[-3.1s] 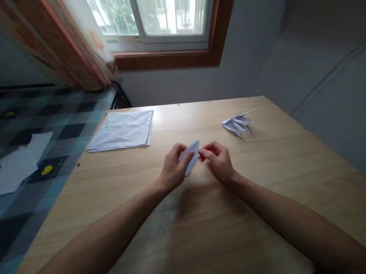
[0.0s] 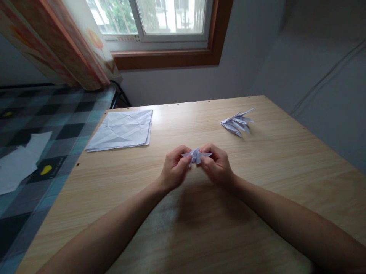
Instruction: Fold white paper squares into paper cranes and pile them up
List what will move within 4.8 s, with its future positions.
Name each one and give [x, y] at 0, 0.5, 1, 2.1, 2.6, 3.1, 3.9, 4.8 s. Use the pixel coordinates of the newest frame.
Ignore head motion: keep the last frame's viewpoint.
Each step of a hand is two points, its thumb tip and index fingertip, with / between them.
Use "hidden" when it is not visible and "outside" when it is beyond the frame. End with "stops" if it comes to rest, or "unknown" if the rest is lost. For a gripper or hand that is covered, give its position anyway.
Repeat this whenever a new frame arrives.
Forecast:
white paper crane: [196, 156] [196, 145] [200, 141] [201, 140] [220, 124] stops
creased white paper square: [122, 129] [122, 129] [122, 129] [122, 129] [122, 129] [122, 129] [121, 128] [190, 161]
left hand: [191, 156]/[192, 161] [180, 144]/[178, 150] [181, 145]/[170, 143] [181, 145]/[172, 144] [181, 144]/[174, 144] [178, 145]/[172, 145] [145, 139]/[142, 137] [211, 195]/[210, 171]
right hand: [201, 157]/[203, 160] [214, 136]/[217, 140] [219, 135]/[225, 134] [222, 132]/[228, 132] [232, 129]/[240, 129] [236, 133]/[246, 129] [220, 144]/[221, 141] [225, 137]/[228, 133]

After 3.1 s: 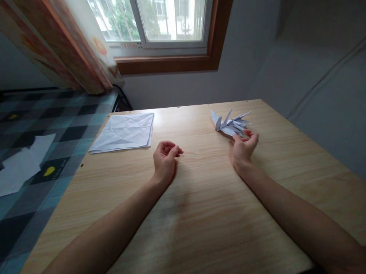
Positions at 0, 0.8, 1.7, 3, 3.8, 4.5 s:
creased white paper square: [125, 132] [125, 130] [191, 161] [193, 161] [191, 160] [191, 159]
left hand: [180, 146]/[174, 146] [147, 141]/[144, 139] [211, 193]/[210, 171] [184, 180]/[175, 151] [179, 178]/[174, 153] [176, 173]/[175, 158]
right hand: [235, 135]/[245, 132] [219, 146]/[220, 143] [224, 138]/[227, 135] [206, 163]/[206, 145] [216, 167]/[209, 161] [216, 178]/[208, 163]

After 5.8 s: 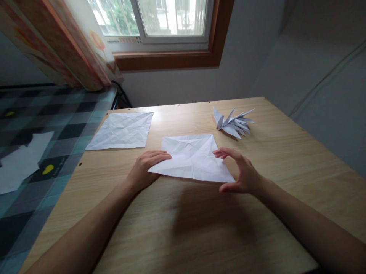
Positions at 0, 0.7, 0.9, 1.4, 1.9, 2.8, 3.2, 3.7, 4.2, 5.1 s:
creased white paper square: [191, 157] [190, 156] [190, 150] [192, 152] [201, 165] [194, 157] [194, 158] [193, 151] [193, 149] [190, 157]
left hand: [164, 167]/[172, 161] [165, 161]/[164, 146] [164, 159]/[160, 139] [166, 159]/[160, 145] [167, 161]/[156, 133] [165, 165]/[176, 164] [165, 165]/[172, 164] [168, 164]/[169, 166] [167, 158]/[166, 143] [180, 170]/[179, 151]
right hand: [220, 189]/[219, 151] [215, 163]/[212, 157] [216, 160]/[217, 143] [223, 153]/[224, 153] [222, 152]/[226, 143] [226, 159]/[216, 154] [222, 158]/[217, 156] [224, 155]/[223, 158] [224, 150]/[227, 136] [196, 165]/[196, 142]

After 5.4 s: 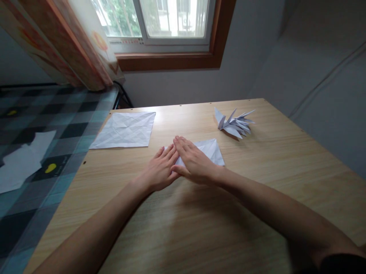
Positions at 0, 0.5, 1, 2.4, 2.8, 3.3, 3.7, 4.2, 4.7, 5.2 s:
creased white paper square: [201, 151] [201, 151] [186, 157] [189, 154] [189, 154] [188, 154] stops
left hand: [183, 170]/[183, 148] [184, 170]/[181, 149] [184, 170]/[179, 149] [171, 158]/[171, 145] [181, 169]/[184, 160] [186, 176]/[188, 169] [186, 173]/[187, 172] [187, 174]/[185, 172] [187, 176]/[184, 173] [184, 172]/[183, 174]
right hand: [169, 168]/[172, 142] [175, 165]/[176, 146] [188, 168]/[187, 147] [212, 175]/[207, 174] [209, 177]/[206, 179] [207, 177]/[201, 175] [205, 178]/[199, 177] [205, 177]/[201, 176] [205, 178]/[199, 175] [204, 185]/[198, 182]

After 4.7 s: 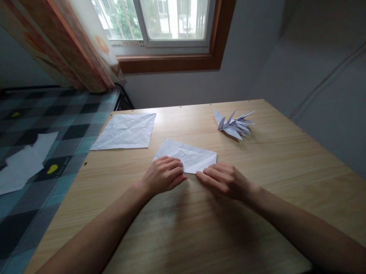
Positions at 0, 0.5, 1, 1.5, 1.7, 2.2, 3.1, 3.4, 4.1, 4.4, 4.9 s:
creased white paper square: [187, 156] [186, 157] [185, 158] [183, 154] [183, 155] [180, 157] [180, 158] [181, 159] [186, 158] [185, 170] [191, 161]
left hand: [187, 177]/[183, 174] [184, 173]/[183, 175] [184, 175]/[179, 176] [182, 167]/[173, 172] [181, 166]/[178, 166] [187, 178]/[192, 163] [184, 172]/[191, 164] [188, 179]/[192, 162] [178, 165]/[182, 161] [175, 168]/[180, 166] [178, 162]/[179, 163]
right hand: [204, 179]/[198, 176] [204, 187]/[197, 184] [206, 176]/[203, 170] [209, 163]/[203, 157] [208, 163]/[203, 158] [204, 173]/[197, 170] [212, 169]/[214, 174] [211, 168]/[212, 173] [209, 174]/[209, 161] [211, 165]/[212, 146] [211, 160]/[213, 160]

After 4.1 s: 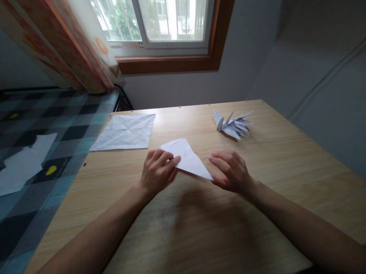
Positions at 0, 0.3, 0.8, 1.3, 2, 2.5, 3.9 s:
creased white paper square: [185, 158] [184, 170] [190, 161] [193, 159] [194, 162] [190, 159] [187, 159]
left hand: [177, 165]/[181, 161] [174, 168]/[179, 166] [177, 162]/[179, 163] [175, 159]/[172, 143] [185, 171]/[191, 162] [180, 168]/[190, 160] [189, 177]/[191, 171]
right hand: [208, 174]/[208, 161] [210, 165]/[211, 146] [211, 160]/[212, 160] [210, 165]/[205, 157] [213, 163]/[204, 157] [208, 166]/[204, 164] [192, 189]/[191, 160]

